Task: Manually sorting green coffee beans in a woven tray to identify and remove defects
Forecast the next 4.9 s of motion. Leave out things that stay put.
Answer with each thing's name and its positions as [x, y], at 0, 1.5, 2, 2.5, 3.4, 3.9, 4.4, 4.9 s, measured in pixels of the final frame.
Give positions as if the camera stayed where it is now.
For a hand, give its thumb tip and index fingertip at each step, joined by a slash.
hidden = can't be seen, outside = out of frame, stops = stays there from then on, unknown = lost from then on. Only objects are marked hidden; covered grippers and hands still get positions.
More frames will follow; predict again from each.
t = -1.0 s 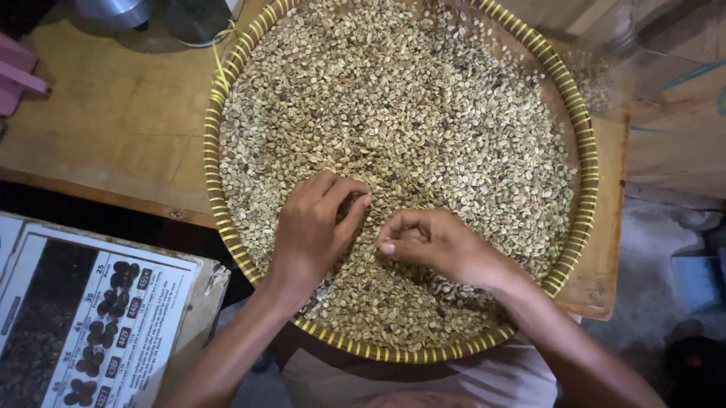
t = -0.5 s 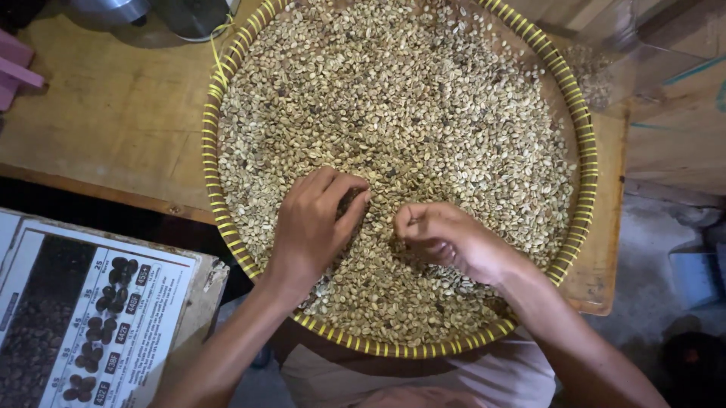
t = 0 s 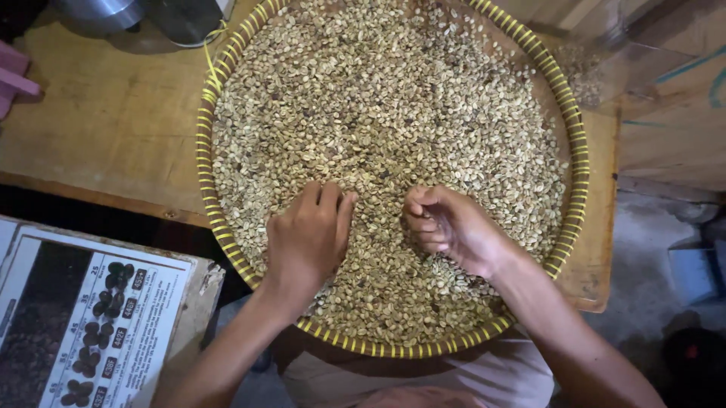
small bunch of green coffee beans: [408, 209] [396, 199] [420, 188] [406, 187] [390, 221] [388, 232] [409, 205] [409, 208]
left hand: [356, 202]/[338, 209] [334, 199]/[339, 189] [337, 199]/[340, 189] [341, 196]/[351, 184] [334, 195]/[345, 194] [386, 248]/[371, 219] [354, 207]/[366, 198] [358, 216]/[368, 208]
right hand: [419, 197]/[417, 210] [390, 215]/[392, 198] [415, 195]/[428, 180] [420, 209]/[408, 193] [402, 227]/[387, 226] [399, 243]/[396, 226] [415, 214]/[407, 200] [420, 214]/[409, 207]

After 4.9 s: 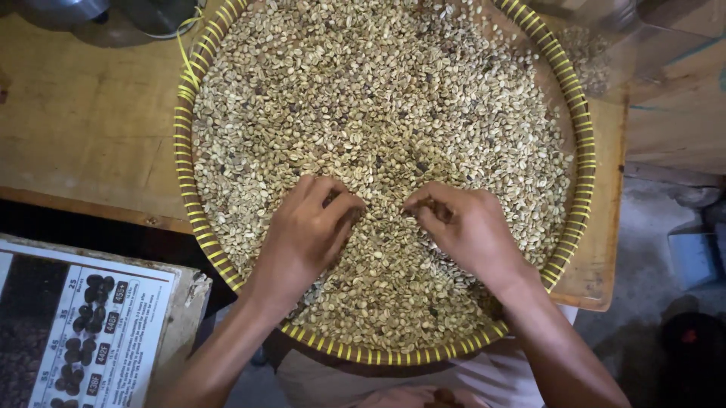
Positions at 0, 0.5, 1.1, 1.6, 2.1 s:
small bunch of green coffee beans: [405, 212] [390, 225] [388, 234] [407, 221] [401, 213]
left hand: [351, 221]/[361, 212] [361, 230]/[363, 228] [363, 232]/[363, 230] [362, 231]/[360, 227] [358, 232]/[360, 223]
right hand: [417, 218]/[406, 211] [402, 238]/[394, 229] [394, 239]/[388, 237] [419, 211]/[405, 225] [408, 218]/[413, 223]

